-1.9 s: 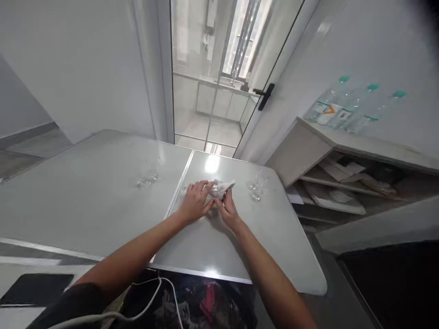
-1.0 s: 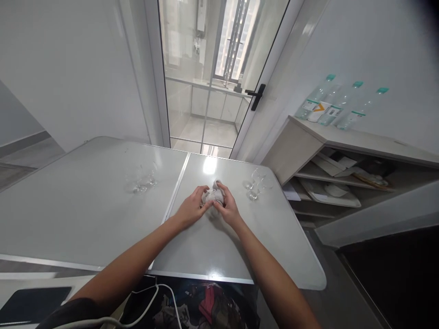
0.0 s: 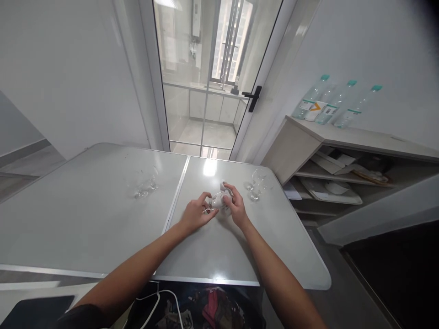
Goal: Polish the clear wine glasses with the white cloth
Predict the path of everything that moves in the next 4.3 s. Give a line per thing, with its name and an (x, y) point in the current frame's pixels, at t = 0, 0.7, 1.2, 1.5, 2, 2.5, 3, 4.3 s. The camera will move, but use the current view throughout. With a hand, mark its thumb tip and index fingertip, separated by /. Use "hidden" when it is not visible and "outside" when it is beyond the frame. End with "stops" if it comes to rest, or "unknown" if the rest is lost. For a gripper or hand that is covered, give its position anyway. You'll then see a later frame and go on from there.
left hand: (216, 210)/(211, 200) (205, 198)/(205, 196) (200, 195)/(199, 196) (200, 193)/(199, 197) (202, 195)/(199, 193) (200, 193)/(198, 191) (201, 196)/(198, 194) (202, 196)/(200, 195)
right hand: (224, 196)/(223, 185) (222, 196)/(225, 185) (216, 202)/(220, 185) stops

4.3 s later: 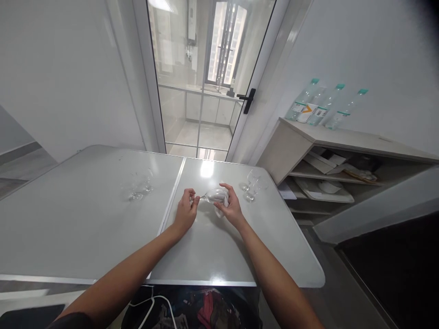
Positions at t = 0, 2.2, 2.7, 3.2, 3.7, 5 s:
clear wine glass: (209, 196) (212, 198) (213, 200) (217, 206) (216, 202) (214, 201)
left hand: (198, 197)/(195, 196) (210, 208)/(206, 213) (207, 214)/(208, 217) (203, 216)/(205, 219) (213, 210)/(210, 217) (212, 206)/(207, 207)
right hand: (214, 202)/(220, 187) (218, 201)/(221, 181) (215, 202)/(223, 183) (219, 201)/(217, 196) (232, 199)/(222, 183) (232, 189)/(217, 190)

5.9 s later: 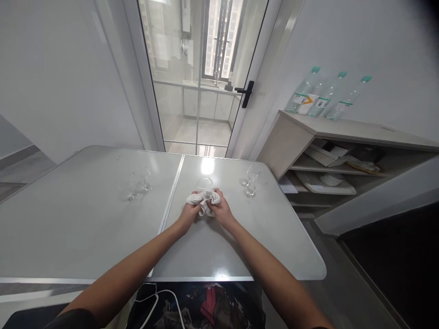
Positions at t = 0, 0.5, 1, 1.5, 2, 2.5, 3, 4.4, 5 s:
white cloth: (204, 200) (206, 212) (209, 215) (212, 199) (209, 209) (215, 202) (212, 214) (215, 233) (224, 228)
clear wine glass: (206, 193) (202, 197) (199, 196) (195, 195) (197, 202) (196, 201) (194, 200) (196, 196) (218, 187)
left hand: (207, 202)/(208, 193) (202, 199)/(202, 186) (197, 198)/(200, 186) (196, 198)/(191, 183) (202, 211)/(192, 191) (201, 211)/(188, 192) (202, 208)/(191, 189) (206, 197)/(196, 184) (205, 196)/(199, 185)
right hand: (207, 199)/(207, 195) (205, 204)/(202, 204) (206, 206)/(201, 215) (214, 192)/(210, 189) (210, 201)/(205, 192) (221, 193)/(217, 187) (218, 194)/(207, 187) (206, 219)/(198, 208) (217, 215)/(215, 199)

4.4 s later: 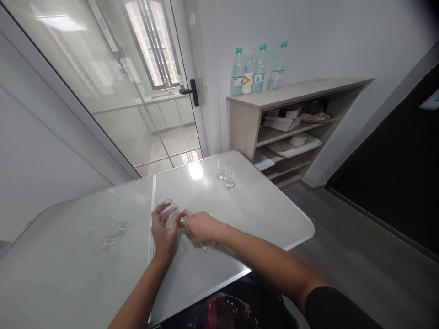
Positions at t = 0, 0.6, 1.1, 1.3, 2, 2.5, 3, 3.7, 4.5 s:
white cloth: (205, 243) (214, 233) (215, 215) (216, 212) (213, 209) (197, 220) (189, 221) (185, 218) (192, 214)
clear wine glass: (173, 216) (197, 195) (213, 176) stops
clear wine glass: (102, 238) (102, 238) (102, 238) (102, 238) (102, 238) (102, 238) (102, 238) (102, 238) (116, 246)
left hand: (180, 214)/(166, 204) (181, 212)/(172, 203) (182, 212)/(177, 207) (182, 212)/(177, 207) (181, 211)/(179, 208) (192, 218)/(193, 215) (178, 214)/(179, 212) (165, 210)/(166, 216) (120, 241)/(113, 242)
right hand: (191, 234)/(180, 226) (203, 223)/(196, 208) (214, 201)/(212, 190) (215, 198)/(213, 186) (213, 193)/(210, 187) (188, 202)/(191, 205) (189, 206)/(189, 210) (191, 203)/(200, 206) (195, 201)/(193, 203)

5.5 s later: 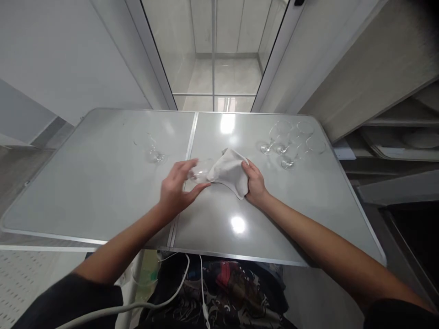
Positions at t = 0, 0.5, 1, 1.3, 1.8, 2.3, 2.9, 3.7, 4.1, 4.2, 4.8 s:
white cloth: (230, 171) (237, 155) (234, 171) (235, 161) (236, 160) (234, 158) (236, 159) (238, 157) (238, 157) (237, 158) (234, 159)
clear wine glass: (198, 174) (220, 155) (214, 161) (218, 156) (223, 153) (227, 155) stops
left hand: (206, 183)/(197, 162) (221, 164)/(221, 151) (223, 171)/(232, 165) (223, 173)/(228, 156) (221, 163)/(225, 152) (224, 167)/(226, 153) (222, 165)/(227, 153) (219, 163)/(225, 154) stops
right hand: (243, 162)/(238, 163) (242, 161)/(239, 165) (233, 183)/(234, 162) (233, 169)/(238, 157) (234, 168)/(238, 150) (233, 167)/(230, 151) (233, 167)/(236, 150) (233, 164)/(235, 149) (232, 165)/(232, 150) (232, 165)/(231, 149) (233, 166)/(228, 150)

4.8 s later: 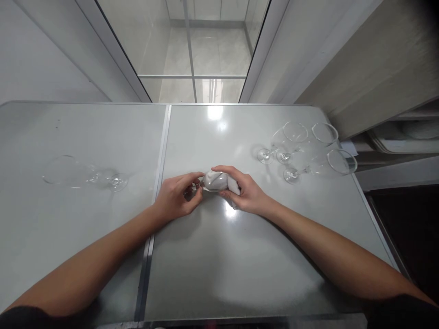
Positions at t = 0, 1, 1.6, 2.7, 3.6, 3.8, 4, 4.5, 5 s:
white cloth: (222, 183) (227, 182) (226, 180) (223, 179) (222, 191) (223, 178) (236, 159) (216, 183) (231, 160)
clear wine glass: (211, 182) (214, 182) (213, 179) (210, 174) (216, 193) (211, 175) (212, 175) (219, 200) (210, 167)
left hand: (200, 190)/(206, 179) (203, 192)/(207, 180) (202, 189)/(207, 173) (196, 183)/(196, 176) (201, 201)/(203, 197) (197, 186)/(197, 177) (200, 185)/(201, 177) (205, 204)/(212, 200) (198, 181)/(199, 173)
right hand: (221, 193)/(214, 171) (221, 192)/(221, 168) (224, 193)/(225, 162) (235, 180)/(229, 159) (239, 195)/(224, 175) (236, 191)/(232, 161) (228, 198)/(220, 180) (235, 202)/(218, 191) (235, 188)/(226, 169)

